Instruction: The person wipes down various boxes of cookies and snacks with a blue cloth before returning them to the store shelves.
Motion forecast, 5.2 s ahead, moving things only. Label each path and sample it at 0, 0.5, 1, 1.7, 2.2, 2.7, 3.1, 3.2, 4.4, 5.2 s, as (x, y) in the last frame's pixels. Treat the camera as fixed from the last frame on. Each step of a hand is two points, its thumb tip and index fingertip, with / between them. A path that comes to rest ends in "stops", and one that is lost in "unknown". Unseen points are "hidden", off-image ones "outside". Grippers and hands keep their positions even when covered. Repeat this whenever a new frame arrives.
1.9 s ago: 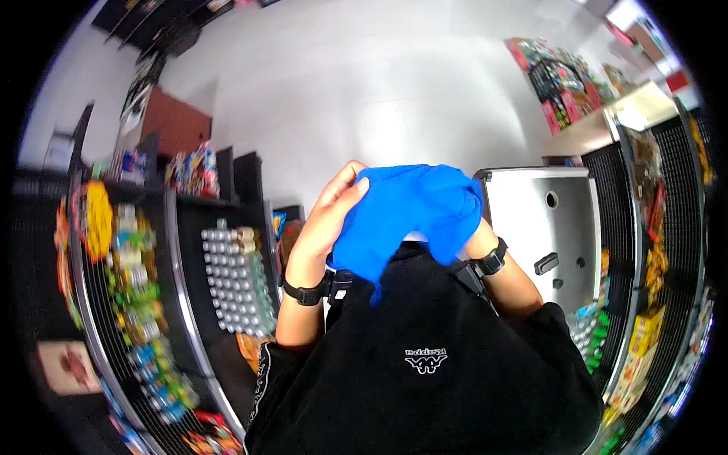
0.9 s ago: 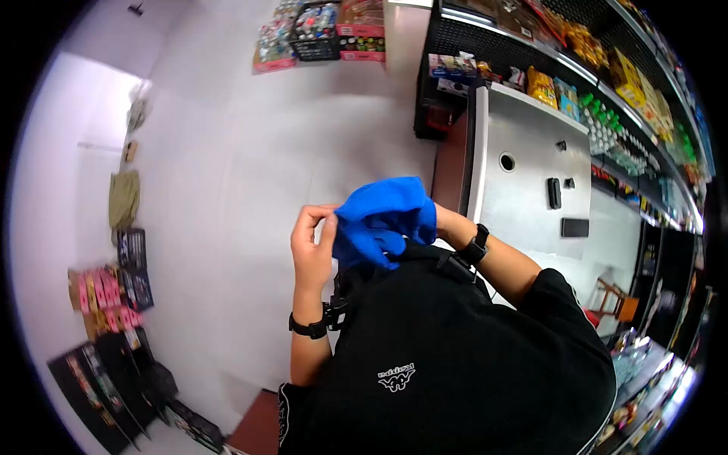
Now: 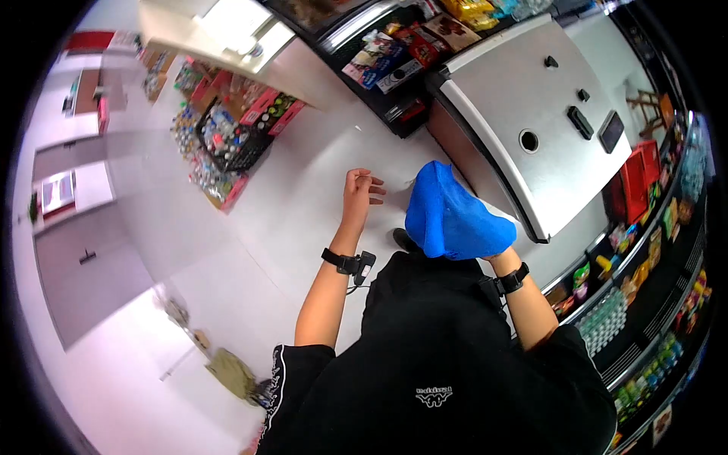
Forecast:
blue cloth: (453, 218) (454, 178) (438, 201) (441, 155) (542, 70) (408, 155) (446, 67) (416, 79) (322, 121) (362, 125)
white Oreo cookie box: (399, 76) (399, 76) (410, 78) (413, 120) (414, 128) (458, 41) (369, 118) (353, 129) (297, 49) (316, 94)
left hand: (369, 176)/(371, 171) (398, 94)/(394, 80) (404, 93)/(401, 78) (390, 152)/(385, 121) (379, 177)/(382, 121) (337, 114)/(379, 100) (336, 119)/(374, 100) (327, 113)/(366, 95) (278, 102)/(327, 97) (316, 109)/(344, 101)
right hand: (459, 224)/(452, 198) (438, 187)/(450, 159) (449, 192)/(444, 193) (418, 137)/(427, 123) (506, 34)/(478, 11) (348, 160)/(327, 111) (377, 54)/(363, 15) (358, 76)/(339, 45) (283, 111)/(275, 88) (343, 137)/(327, 113)

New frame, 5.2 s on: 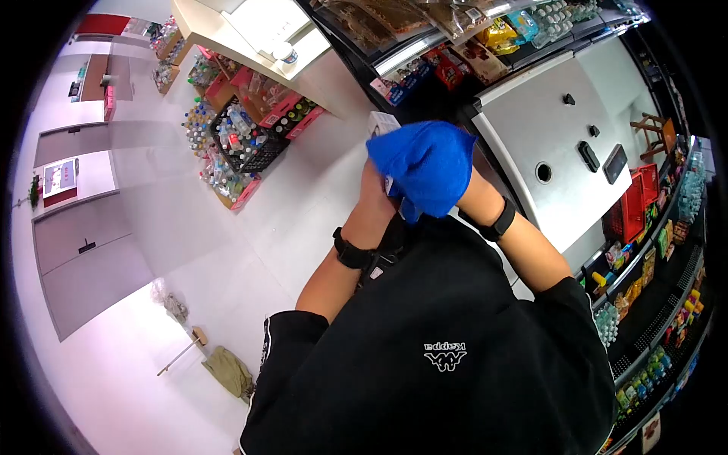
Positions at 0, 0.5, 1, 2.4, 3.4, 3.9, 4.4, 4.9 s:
blue cloth: (425, 165) (458, 187) (446, 224) (470, 190) (296, 132) (354, 112) (417, 77) (409, 83)
white Oreo cookie box: (383, 127) (412, 123) (434, 96) (418, 105) stops
blue Oreo wafer roll three-pack: (403, 80) (403, 80) (403, 80) (374, 143) (287, 187) (306, 180) (329, 147) (306, 138)
left hand: (379, 141)/(401, 135) (410, 129)/(396, 122) (424, 108)/(420, 95) (355, 165)/(351, 157) (294, 223)/(275, 194) (284, 214)/(276, 199) (276, 179)/(277, 158) (253, 179)/(253, 160)
right hand: (407, 173)/(395, 149) (441, 183)/(440, 173) (436, 218)/(436, 212) (457, 174)/(457, 163) (273, 150)/(259, 131) (322, 113)/(315, 100) (396, 53)/(379, 52) (375, 84)/(371, 47)

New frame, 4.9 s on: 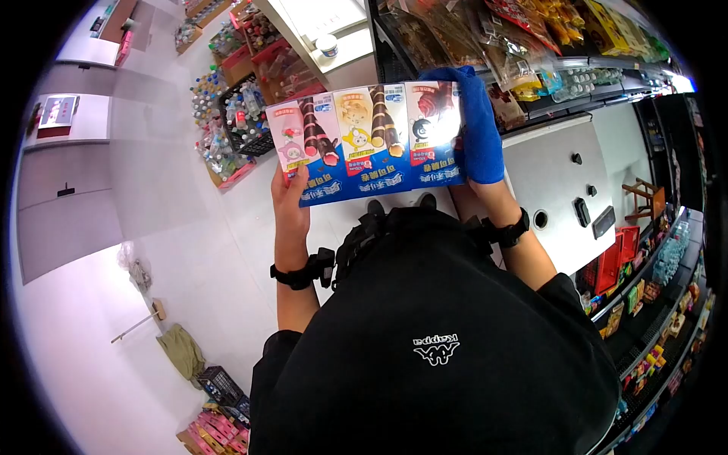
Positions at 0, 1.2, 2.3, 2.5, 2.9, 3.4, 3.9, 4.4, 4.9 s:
blue cloth: (479, 123) (480, 98) (416, 145) (422, 130) (391, 156) (379, 218) (388, 89) (428, 168) (397, 240)
blue Oreo wafer roll three-pack: (370, 142) (352, 105) (291, 146) (281, 141) (260, 128) (284, 125) (366, 175) (350, 168) (381, 160)
left hand: (297, 167)/(299, 146) (255, 192)/(279, 152) (223, 179)/(230, 142) (213, 184)/(220, 141) (206, 187)/(209, 150) (303, 173)/(326, 150) (316, 175)/(357, 151) (300, 158)/(363, 136) (320, 167)/(364, 138)
right hand: (448, 112)/(456, 78) (455, 64)/(441, 47) (395, 133)/(394, 93) (414, 106)/(406, 75) (345, 152)/(351, 123) (362, 253)/(333, 206) (353, 125)/(334, 78) (398, 205)/(369, 166) (394, 265)/(365, 235)

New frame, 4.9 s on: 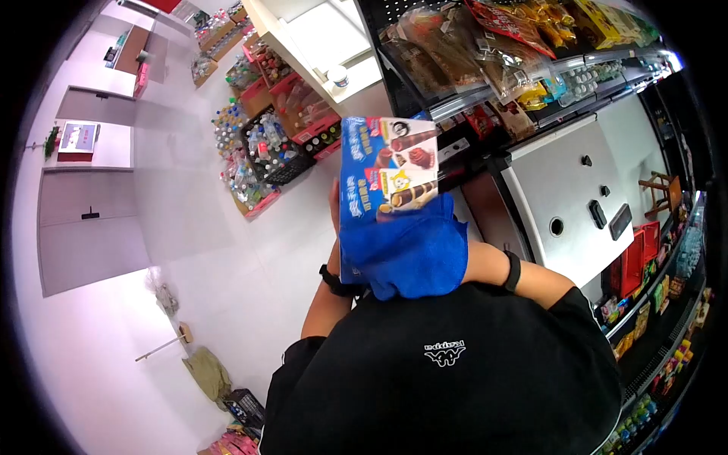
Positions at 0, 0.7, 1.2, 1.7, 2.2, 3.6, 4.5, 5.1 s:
blue cloth: (407, 253) (501, 216) (474, 251) (467, 262) (462, 273) (503, 213) (414, 164) (369, 200)
blue Oreo wafer roll three-pack: (389, 182) (435, 169) (456, 127) (450, 141) (450, 141) (450, 141) hidden hidden
blue Oreo wafer roll three-pack: (435, 125) (435, 125) (435, 125) (435, 125) (438, 121) (395, 173) (372, 197) (404, 139)
left hand: (335, 191)/(373, 163) (430, 175)/(428, 157) (451, 138)/(449, 126) (450, 131)/(449, 125) (428, 127)/(419, 136) (376, 178)/(369, 177) (350, 207)/(352, 195) (308, 210)/(336, 183)
right hand: (406, 276)/(378, 249) (490, 211)/(491, 210) (462, 249)/(465, 240) (460, 259)/(463, 254) (457, 269)/(460, 265) (492, 210)/(492, 207) (403, 191)/(391, 169) (380, 250)/(356, 227)

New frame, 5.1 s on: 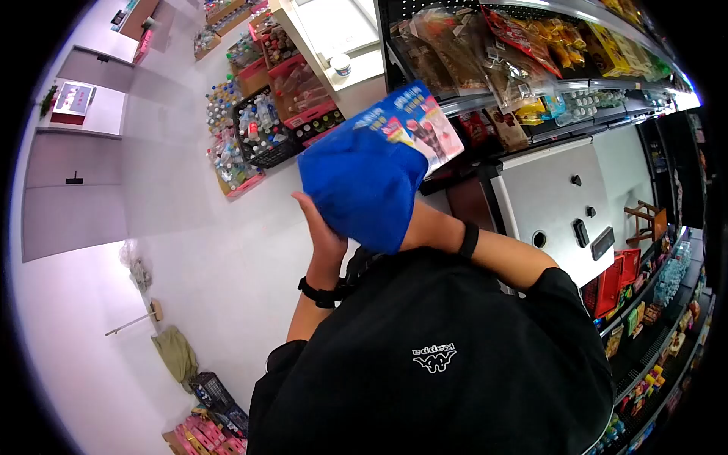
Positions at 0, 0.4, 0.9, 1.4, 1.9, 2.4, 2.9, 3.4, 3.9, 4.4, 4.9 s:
blue cloth: (362, 187) (373, 183) (443, 127) (455, 101) (368, 190) (463, 129) (460, 175) (513, 115) (463, 123) (384, 195) (476, 140)
blue Oreo wafer roll three-pack: (404, 131) (363, 128) (355, 142) (363, 161) (415, 133) (366, 179) (352, 151) (392, 185) (380, 176) (374, 63) (423, 212)
left hand: (297, 190)/(329, 167) (301, 168)/(323, 149) (292, 167)/(311, 162) (331, 194)/(319, 177) (359, 209)/(347, 198) (294, 192)/(301, 184) (277, 175)/(300, 173) (260, 223)/(327, 196) (328, 190)/(349, 170) (324, 187)/(358, 168) (372, 177)/(391, 174)
right hand: (367, 238)/(345, 213) (384, 231)/(362, 202) (434, 164)/(431, 129) (439, 111)/(433, 79) (352, 222)/(329, 188) (440, 136)/(439, 92) (432, 170)/(435, 117) (499, 90)/(500, 80) (426, 133)/(442, 96) (392, 236)/(380, 193) (443, 142)/(459, 97)

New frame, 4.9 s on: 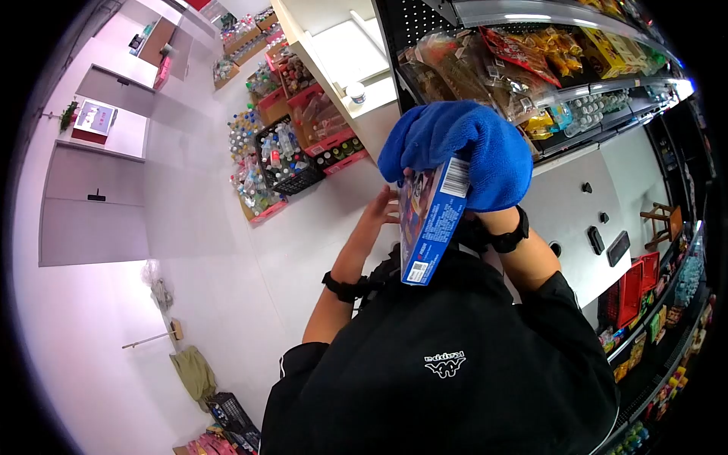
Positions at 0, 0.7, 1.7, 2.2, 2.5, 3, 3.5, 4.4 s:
blue cloth: (472, 148) (481, 181) (461, 124) (431, 109) (419, 116) (374, 184) (418, 92) (399, 159)
blue Oreo wafer roll three-pack: (430, 216) (421, 247) (388, 202) (398, 195) (384, 202) (355, 101) (385, 159) (343, 134)
left hand: (388, 194)/(406, 192) (389, 187)/(413, 190) (367, 199)/(395, 178) (368, 203)/(408, 191) (340, 170)/(388, 165) (297, 152)/(338, 126) (321, 154)/(371, 136) (316, 165)/(339, 142)
right hand: (443, 153)/(454, 112) (455, 198)/(453, 167) (410, 125)/(411, 97) (391, 119)/(390, 92) (395, 160)/(383, 122) (403, 263)/(371, 222) (401, 130)/(381, 90) (412, 229)/(395, 178)

